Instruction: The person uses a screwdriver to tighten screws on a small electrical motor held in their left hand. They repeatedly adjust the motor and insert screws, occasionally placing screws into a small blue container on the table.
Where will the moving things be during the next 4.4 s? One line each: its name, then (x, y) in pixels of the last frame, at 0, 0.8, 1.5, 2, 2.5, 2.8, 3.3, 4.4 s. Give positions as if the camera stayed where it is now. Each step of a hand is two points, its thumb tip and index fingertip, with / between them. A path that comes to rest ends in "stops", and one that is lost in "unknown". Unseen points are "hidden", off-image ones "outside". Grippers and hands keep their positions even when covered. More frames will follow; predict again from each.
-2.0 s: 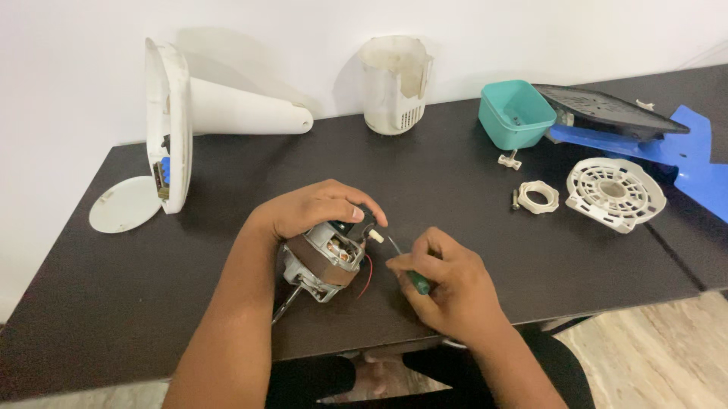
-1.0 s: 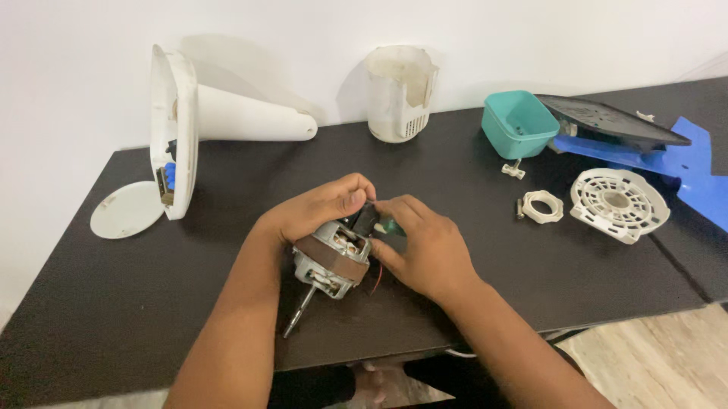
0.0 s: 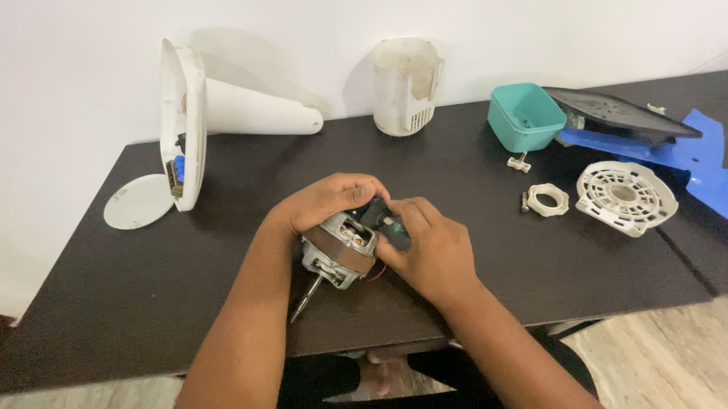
small metal electric motor: (342, 247) (345, 248) (344, 253) (347, 258) stops
green-handled screwdriver: (397, 231) (393, 234) (409, 232) (429, 224) (434, 225) (438, 227) (433, 229) (411, 239)
left hand: (376, 187)/(387, 208) (370, 187)/(379, 213) (376, 193)/(380, 216) (388, 214)/(387, 228) (388, 212)/(393, 227) (392, 205)/(388, 225) (390, 203)/(393, 224) (388, 216)/(390, 225)
right hand: (376, 237)/(392, 206) (386, 244)/(377, 193) (385, 236)/(382, 203) (393, 224)/(395, 211) (396, 233)/(397, 222) (399, 229)/(396, 223) (393, 238)/(396, 223) (387, 245)/(398, 244)

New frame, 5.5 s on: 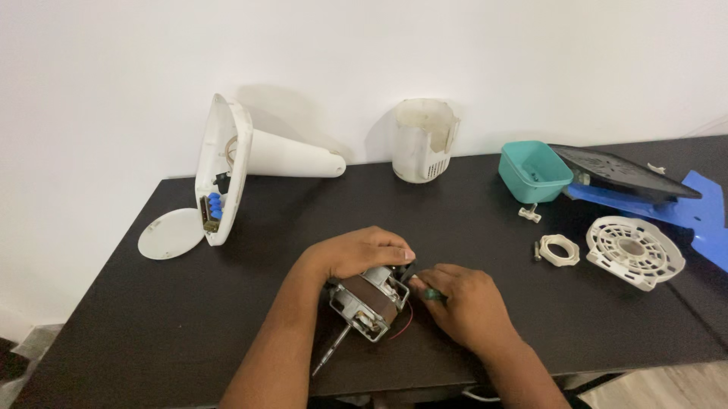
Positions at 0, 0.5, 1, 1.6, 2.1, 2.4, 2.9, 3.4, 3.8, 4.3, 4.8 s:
small metal electric motor: (371, 299) (376, 302) (375, 304) (371, 302) (368, 295) (371, 290) (366, 301) (367, 297) (369, 305) (382, 310) (384, 308)
green-handled screwdriver: (431, 294) (435, 289) (432, 288) (437, 292) (450, 283) (545, 176) (523, 168) (551, 330) (609, 283) (528, 280) (512, 291)
teal plastic screw container: (535, 172) (535, 172) (535, 172) (535, 172) (535, 172) (543, 160) (519, 153) (500, 259) (497, 251) stops
left hand: (414, 255)/(411, 264) (415, 236)/(407, 254) (420, 243)/(402, 275) (411, 268)/(412, 267) (405, 254)/(402, 258) (393, 205)/(404, 246) (401, 281)/(407, 259) (397, 275)/(417, 261) (395, 280)/(415, 270) (397, 290)/(411, 287) (397, 299)/(408, 297)
right hand: (416, 286)/(420, 280) (416, 290)/(419, 279) (421, 292)/(424, 288) (420, 291)/(424, 284) (424, 274)/(431, 263) (527, 175)/(542, 164) (517, 177)/(524, 167) (532, 315)/(517, 292) (555, 269)/(558, 256) (529, 284)/(526, 281) (537, 291)/(525, 291)

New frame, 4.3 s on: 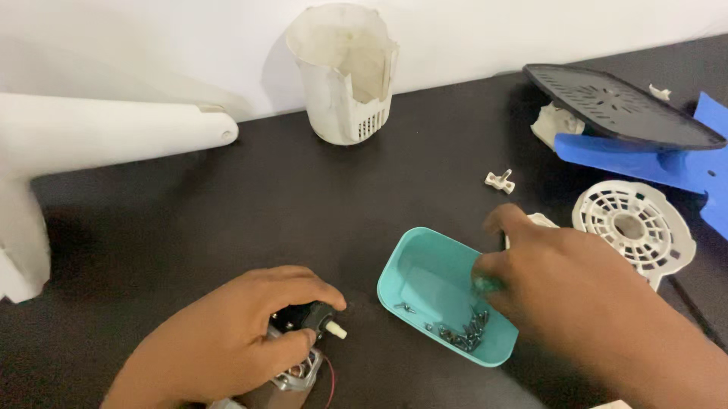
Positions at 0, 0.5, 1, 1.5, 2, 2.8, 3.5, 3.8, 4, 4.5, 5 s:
small metal electric motor: (284, 369) (291, 359) (289, 370) (280, 387) (271, 386) (252, 393) (254, 395) (258, 397) (257, 396) (257, 396) (260, 380)
green-handled screwdriver: (487, 284) (467, 295) (479, 279) outside (377, 312) (385, 324) (397, 306) (397, 316) (394, 317) (385, 313) (372, 320)
left hand: (304, 339)/(331, 316) (306, 348)/(330, 324) (307, 338)/(335, 312) (304, 341)/(332, 312) (297, 342)/(325, 293) (279, 365)/(319, 303) (291, 360)/(321, 319) (291, 362)/(315, 312) (288, 363)/(318, 303) (288, 372)/(327, 303) (297, 322)/(328, 301)
right hand: (488, 293)/(485, 284) (498, 297)/(483, 292) (479, 293)/(474, 278) (458, 406)/(469, 403) (332, 314)/(327, 299) (323, 330)/(319, 322) (340, 315)/(334, 303) (333, 329)/(327, 316) (331, 330)/(327, 320) (322, 321)/(321, 313) (315, 326)/(323, 317)

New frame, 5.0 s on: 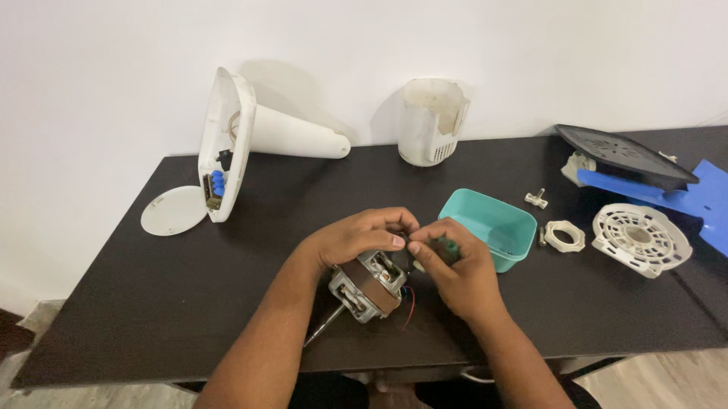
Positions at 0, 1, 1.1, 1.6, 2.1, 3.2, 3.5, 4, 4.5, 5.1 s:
green-handled screwdriver: (449, 247) (443, 264) (443, 265) (443, 263) (446, 263) (456, 267) (453, 270) (457, 263) (461, 244) (451, 244)
right hand: (412, 247)/(417, 243) (413, 248)/(416, 236) (413, 248)/(416, 237) (413, 246)/(420, 242) (410, 247)/(416, 240) (454, 254)/(450, 251) (448, 260)/(447, 259) (450, 249)/(455, 252) (450, 239)/(486, 217) (469, 250)/(464, 237)

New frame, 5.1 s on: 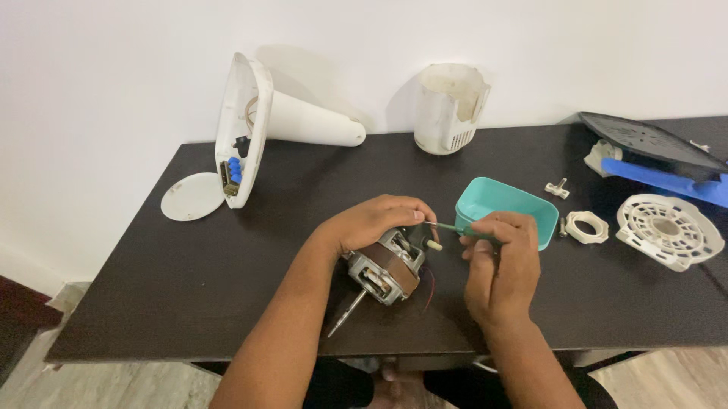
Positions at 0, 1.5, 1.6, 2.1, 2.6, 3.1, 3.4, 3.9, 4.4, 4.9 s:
small metal electric motor: (386, 265) (384, 263) (386, 262) (384, 269) (384, 280) (380, 283) stops
green-handled screwdriver: (469, 232) (470, 232) (472, 237) (458, 234) (468, 258) (465, 249) (473, 252) (473, 258) stops
left hand: (420, 217)/(432, 229) (413, 213)/(436, 227) (412, 218)/(433, 225) (410, 240)/(438, 233) (413, 258)/(441, 245) (411, 261)/(442, 247) (411, 260)/(442, 244) (412, 263)/(442, 247) (413, 270)/(445, 254) (413, 268)/(444, 252)
right hand: (488, 237)/(483, 224) (476, 228)/(485, 226) (463, 231)/(473, 232) (463, 231)/(477, 234) (470, 264)/(482, 258) (469, 257)/(479, 245) (469, 264)/(480, 243) (466, 269)/(475, 240) (467, 264)/(487, 252) (470, 259)/(485, 259)

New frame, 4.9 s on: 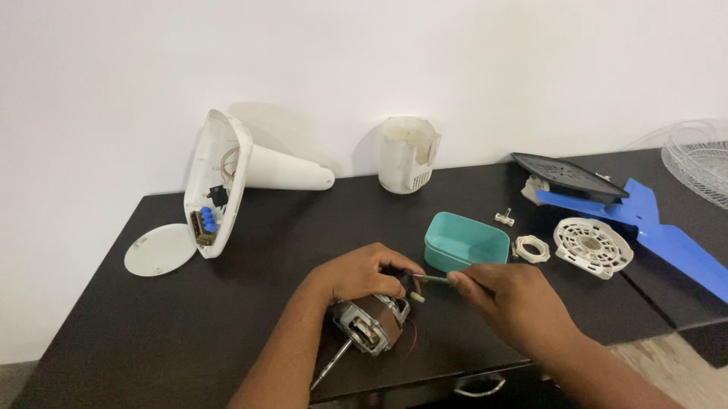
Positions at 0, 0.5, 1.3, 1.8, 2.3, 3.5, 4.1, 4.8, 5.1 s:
green-handled screwdriver: (450, 282) (449, 283) (448, 285) (444, 270) (442, 280) (414, 305) (413, 305) (487, 276) (468, 248)
left hand: (398, 296)/(421, 279) (397, 294)/(421, 278) (397, 297)/(424, 280) (399, 265)/(419, 262) (395, 275)/(415, 277) (411, 268)/(415, 280) (410, 272)/(416, 282) (412, 270)/(417, 284) (410, 275)/(412, 289)
right hand: (449, 282)/(460, 281) (449, 282)/(460, 289) (449, 286)/(462, 285) (443, 281)/(443, 258) (419, 282)/(408, 271) (412, 287)/(422, 275) (414, 285)/(424, 274) (478, 245)/(483, 247) (468, 253)/(475, 238)

